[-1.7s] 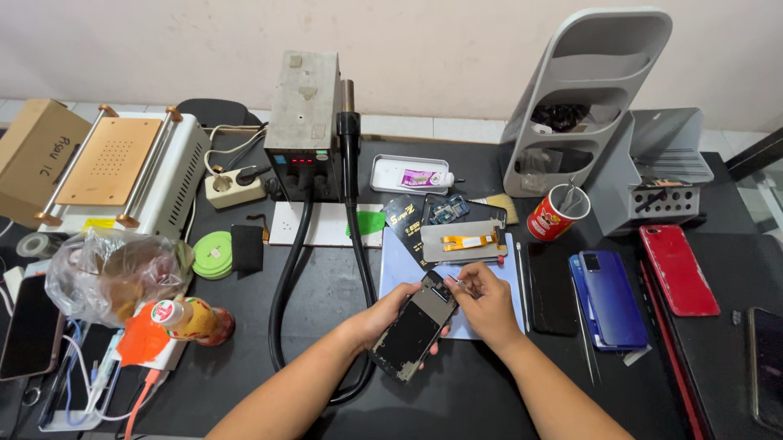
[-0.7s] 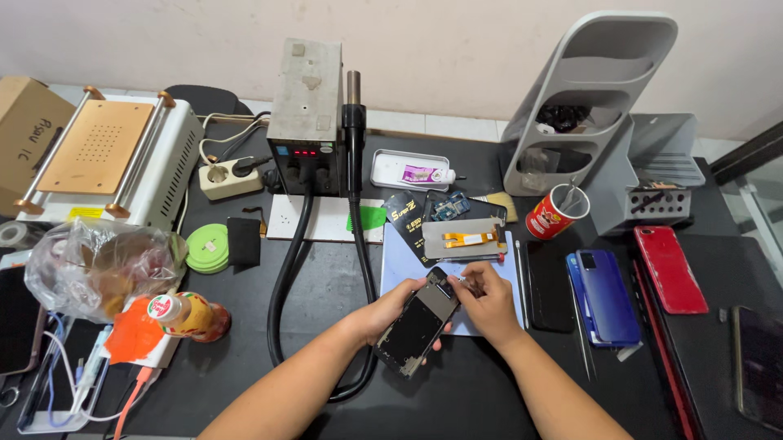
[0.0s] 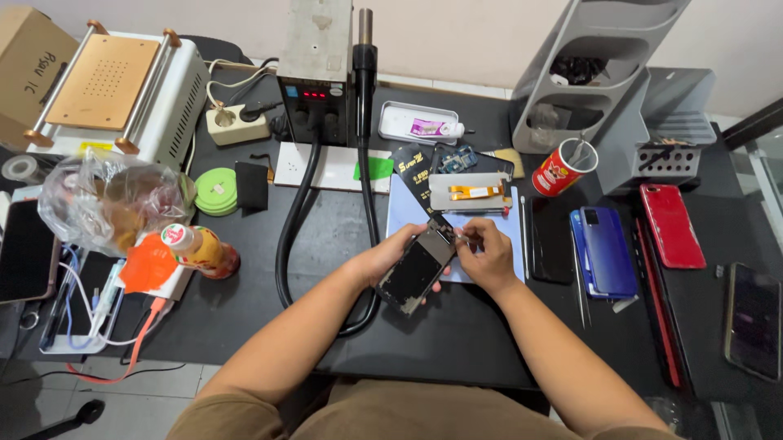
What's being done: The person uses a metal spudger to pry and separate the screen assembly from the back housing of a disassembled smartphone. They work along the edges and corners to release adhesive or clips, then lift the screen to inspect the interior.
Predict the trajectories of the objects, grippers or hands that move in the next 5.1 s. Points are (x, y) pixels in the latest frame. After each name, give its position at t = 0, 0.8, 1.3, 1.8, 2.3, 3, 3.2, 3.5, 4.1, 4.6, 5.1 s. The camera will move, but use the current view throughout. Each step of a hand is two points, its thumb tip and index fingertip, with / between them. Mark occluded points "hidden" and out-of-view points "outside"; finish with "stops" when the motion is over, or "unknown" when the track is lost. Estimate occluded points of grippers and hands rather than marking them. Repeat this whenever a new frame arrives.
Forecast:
thin metal spudger: (467, 240) (472, 235) (472, 230) (463, 227) (453, 226) (462, 230) (459, 229) (456, 234) (454, 234) (455, 237) (466, 245)
right hand: (456, 235)/(468, 228) (458, 232)/(470, 223) (455, 225)/(468, 219) (455, 230)/(454, 221) (452, 230)/(453, 220) (454, 231)/(457, 223) (458, 233)/(459, 225) (455, 236)/(458, 227) (454, 235)/(458, 229) (454, 239)/(458, 232) (461, 242)/(467, 239)

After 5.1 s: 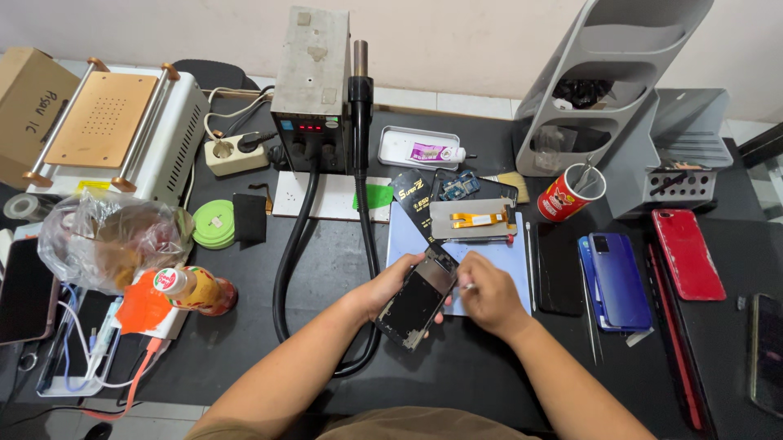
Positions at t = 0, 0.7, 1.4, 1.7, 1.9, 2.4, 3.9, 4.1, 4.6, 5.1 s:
thin metal spudger: (469, 286) (478, 247) (474, 252) (472, 263) (472, 264) (469, 268) (466, 269) stops
right hand: (463, 282)/(469, 280) (455, 258)/(465, 241) (453, 259)/(470, 249) (456, 263)/(470, 253) (455, 264)/(468, 252) (454, 268)/(464, 253) (458, 273)/(458, 262) (456, 272)/(456, 263) (457, 270)/(460, 264) (459, 271)/(464, 268)

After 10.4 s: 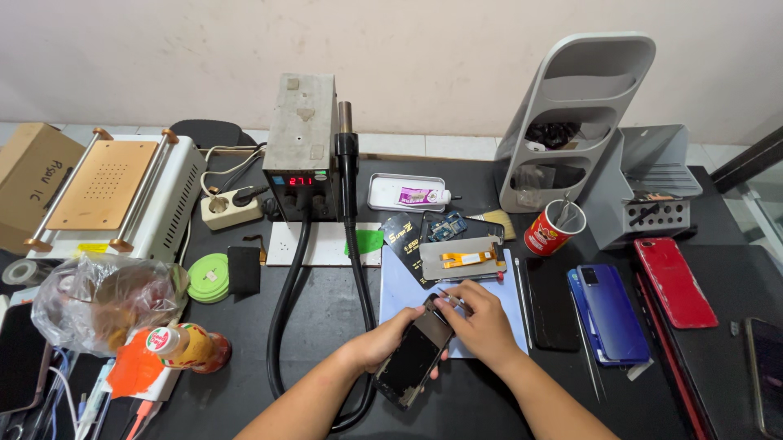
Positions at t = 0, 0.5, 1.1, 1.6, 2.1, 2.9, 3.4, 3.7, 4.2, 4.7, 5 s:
left hand: (419, 308)/(446, 344) (419, 308)/(447, 342) (416, 303)/(447, 332) (415, 299)/(446, 322) (415, 303)/(445, 327) (423, 309)/(449, 338) stops

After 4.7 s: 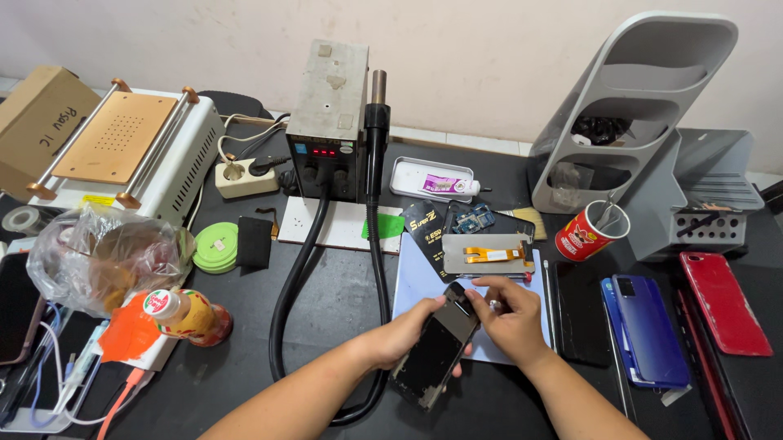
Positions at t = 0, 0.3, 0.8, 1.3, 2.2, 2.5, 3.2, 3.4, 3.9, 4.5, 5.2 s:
disassembled black smartphone: (437, 347) (436, 347) (440, 343) (430, 325) (439, 348) (439, 358) (412, 388) (413, 396) (437, 339) (416, 322) (418, 320)
thin metal spudger: (494, 304) (494, 306) (501, 302) (497, 309) (497, 307) (497, 312) (482, 385) (471, 390) (496, 363) (502, 324) (464, 322)
left hand: (441, 301)/(471, 337) (440, 300)/(469, 337) (437, 296)/(472, 326) (419, 274)/(473, 293) (442, 303)/(474, 340) (444, 308)/(474, 345) (447, 357)/(447, 370) (451, 364)/(440, 401) (427, 373)/(433, 289) (439, 361)/(423, 306) (445, 351)/(419, 305)
right hand: (468, 295)/(474, 287) (468, 296)/(474, 287) (486, 286)/(484, 281) (482, 290)/(491, 295) (472, 295)/(481, 298) (472, 301)/(482, 306) (450, 409)/(448, 330) (458, 411)/(437, 340) (462, 379)/(462, 312) (501, 331)/(503, 314) (480, 339)/(477, 330)

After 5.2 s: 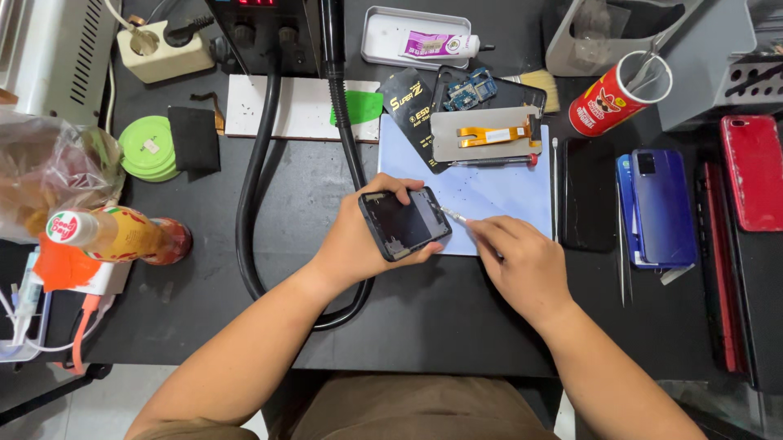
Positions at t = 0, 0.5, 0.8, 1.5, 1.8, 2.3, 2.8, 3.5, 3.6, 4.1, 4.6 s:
thin metal spudger: (458, 218) (453, 212) (449, 211) (449, 209) (450, 213) (450, 212) (449, 213) (448, 213) (444, 209) stops
right hand: (475, 235)/(473, 226) (470, 236)/(463, 221) (465, 233)/(457, 218) (465, 232)/(462, 222) (467, 235)/(461, 223) (467, 235)/(461, 221) (463, 234)/(456, 220) stops

